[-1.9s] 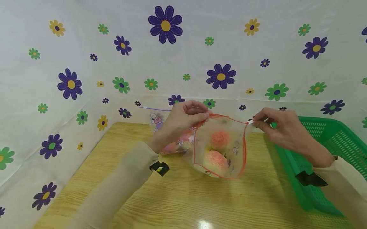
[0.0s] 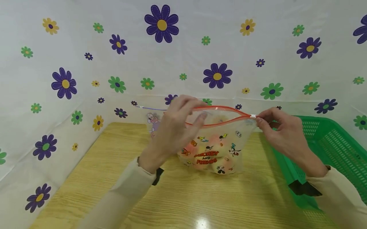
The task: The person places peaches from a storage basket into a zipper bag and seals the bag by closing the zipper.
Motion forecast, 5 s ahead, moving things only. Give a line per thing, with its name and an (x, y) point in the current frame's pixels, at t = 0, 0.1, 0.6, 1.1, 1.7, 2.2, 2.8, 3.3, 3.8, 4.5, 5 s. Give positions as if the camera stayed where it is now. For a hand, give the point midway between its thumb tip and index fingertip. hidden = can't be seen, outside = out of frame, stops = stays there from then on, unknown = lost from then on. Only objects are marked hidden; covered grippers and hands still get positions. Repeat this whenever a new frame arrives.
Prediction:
clear Mickey-print bag of peaches with a red zipper: (216, 144) (222, 144) (219, 158) (217, 157) (216, 158) (215, 157) (215, 159) (213, 156) (212, 156) stops
left hand: (198, 112) (216, 120) (235, 125) (234, 127) (231, 127) (229, 130) (231, 132) (224, 132) (226, 132) (218, 132) (209, 133)
right hand: (246, 120) (245, 121) (241, 128) (240, 129) (239, 132) (238, 134) (241, 138) (244, 139) (240, 135) stops

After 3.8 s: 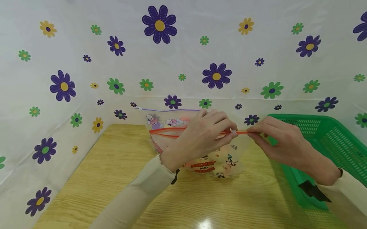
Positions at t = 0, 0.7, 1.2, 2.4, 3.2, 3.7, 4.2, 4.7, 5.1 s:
clear Mickey-print bag of peaches with a red zipper: (212, 157) (210, 156) (210, 155) (212, 154) (216, 152) (224, 151) (227, 150) (233, 148) (233, 150)
left hand: (225, 133) (218, 133) (209, 134) (191, 130) (180, 125) (178, 123) (176, 122) (191, 120) (200, 138)
right hand: (239, 136) (239, 135) (241, 136) (248, 134) (257, 129) (266, 128) (272, 126) (275, 124) (270, 132)

